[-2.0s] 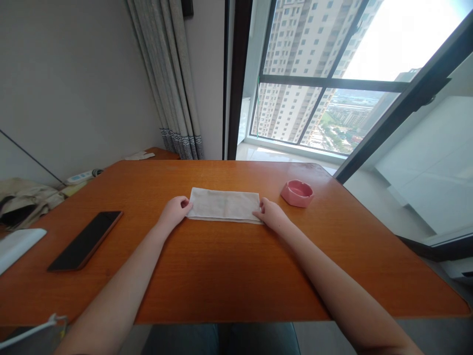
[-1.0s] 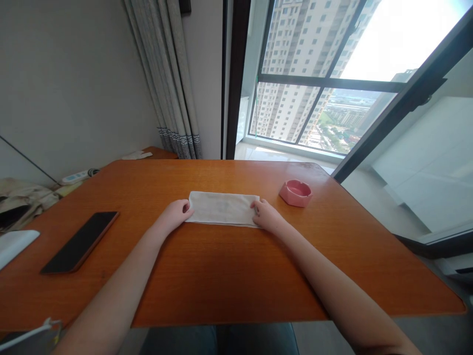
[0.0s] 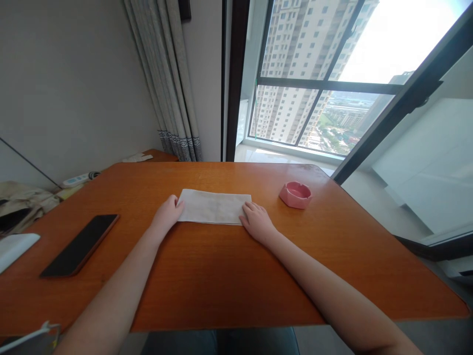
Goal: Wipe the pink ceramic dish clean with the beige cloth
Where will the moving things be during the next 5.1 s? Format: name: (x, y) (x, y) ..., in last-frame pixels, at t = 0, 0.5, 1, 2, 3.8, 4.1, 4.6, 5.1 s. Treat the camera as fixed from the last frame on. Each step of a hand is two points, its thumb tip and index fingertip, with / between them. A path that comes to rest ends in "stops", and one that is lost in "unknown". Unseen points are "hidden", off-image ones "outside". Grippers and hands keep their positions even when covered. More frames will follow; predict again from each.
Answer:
beige cloth: (214, 207) (212, 208) (227, 209) (310, 231) (314, 232) stops
pink ceramic dish: (296, 195) (296, 195) (296, 195) (296, 195) (294, 194) (259, 191) (191, 185) (158, 191)
left hand: (185, 203)/(181, 205) (185, 201)/(186, 189) (240, 224)/(252, 214) (227, 214)/(230, 212) (231, 225)/(229, 229) (227, 218)/(235, 206) (200, 199)/(196, 197) (171, 198)/(165, 198)
right hand: (241, 215)/(242, 207) (234, 219)/(234, 209) (249, 208)/(241, 200) (314, 235)/(321, 234) (284, 197)/(287, 199) (255, 204)/(258, 206) (246, 208)/(243, 189) (256, 200)/(258, 180)

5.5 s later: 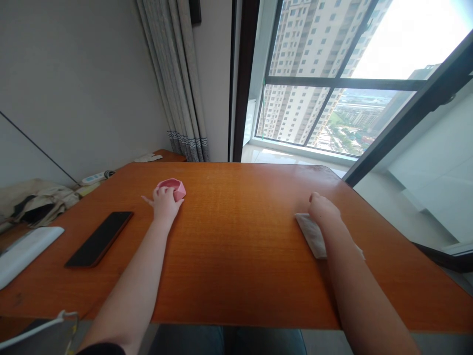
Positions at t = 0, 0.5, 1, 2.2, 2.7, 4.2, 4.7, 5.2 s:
beige cloth: (322, 239) (258, 230) (188, 226) (151, 224) stops
pink ceramic dish: (170, 190) (171, 190) (171, 190) (171, 190) (171, 190) (244, 200) (246, 202) (243, 203)
left hand: (182, 196)/(176, 189) (249, 230)/(252, 225) (186, 229)/(191, 218) (244, 214)/(245, 213) (246, 212)/(246, 211) (244, 213)/(245, 213) (240, 218)/(243, 204) (142, 220)/(139, 224)
right hand: (313, 208)/(309, 203) (255, 206)/(258, 209) (272, 199)/(269, 196) (244, 208)/(238, 205) (242, 207)/(239, 200) (246, 204)/(243, 194) (247, 203)/(248, 208) (246, 202)/(247, 207)

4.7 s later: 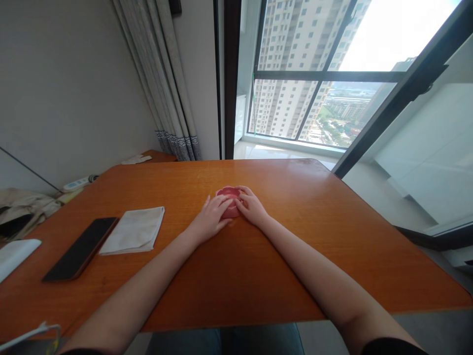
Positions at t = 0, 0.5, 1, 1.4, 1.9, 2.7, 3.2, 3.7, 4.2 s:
beige cloth: (135, 231) (139, 229) (186, 225) (242, 202) (233, 199) (226, 196) (230, 198) stops
pink ceramic dish: (231, 201) (225, 202) (225, 202) (225, 202) (224, 202) (213, 195) (218, 194) stops
left hand: (229, 217)/(232, 202) (127, 226)/(124, 230) (191, 216)/(192, 192) (207, 183)/(209, 180) (215, 195)/(221, 192) (213, 195)/(211, 183) (216, 200)/(209, 185) (223, 200)/(209, 183) (219, 197)/(206, 183)
right hand: (236, 201)/(238, 206) (235, 201)/(236, 205) (225, 204)/(226, 184) (241, 181)/(235, 185) (227, 219)/(229, 212) (226, 205)/(225, 211) stops

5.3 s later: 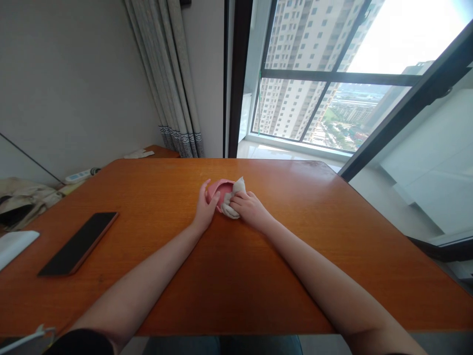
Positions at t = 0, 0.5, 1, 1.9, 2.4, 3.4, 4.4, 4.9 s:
beige cloth: (234, 198) (236, 197) (235, 196) (236, 196) (235, 200) (236, 200) (235, 199) (224, 201)
left hand: (218, 192)/(210, 180) (221, 197)/(217, 180) (224, 195)/(212, 178) (221, 198)/(212, 178) (224, 198)/(211, 179) (225, 194)/(218, 181) (215, 184)/(226, 183) (219, 189)/(226, 185)
right hand: (232, 208)/(232, 209) (233, 206)/(233, 209) (233, 205)/(231, 205) (235, 203)/(231, 202) (232, 207)/(232, 208) (234, 210)/(232, 207) (234, 210)/(227, 199) (228, 214)/(219, 199)

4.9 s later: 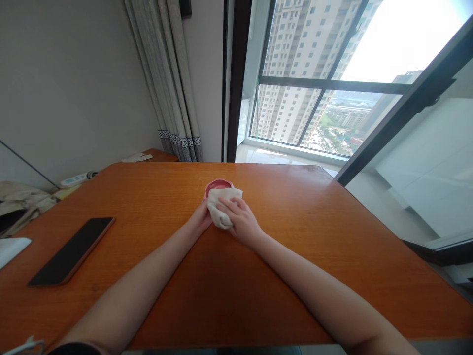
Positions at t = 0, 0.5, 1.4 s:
beige cloth: (223, 206) (239, 202) (234, 207)
left hand: (218, 195)/(225, 190) (225, 202)/(230, 194) (220, 196)/(232, 195)
right hand: (227, 220)/(218, 205) (233, 211)/(232, 201) (234, 210)/(227, 207)

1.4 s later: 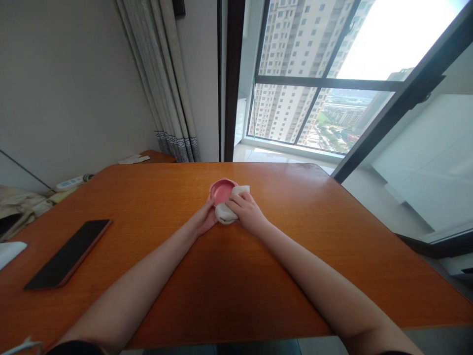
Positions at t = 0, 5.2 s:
beige cloth: (231, 206) (242, 190)
pink ceramic dish: (223, 194) (229, 207)
right hand: (230, 209)/(224, 206) (240, 191)/(233, 187)

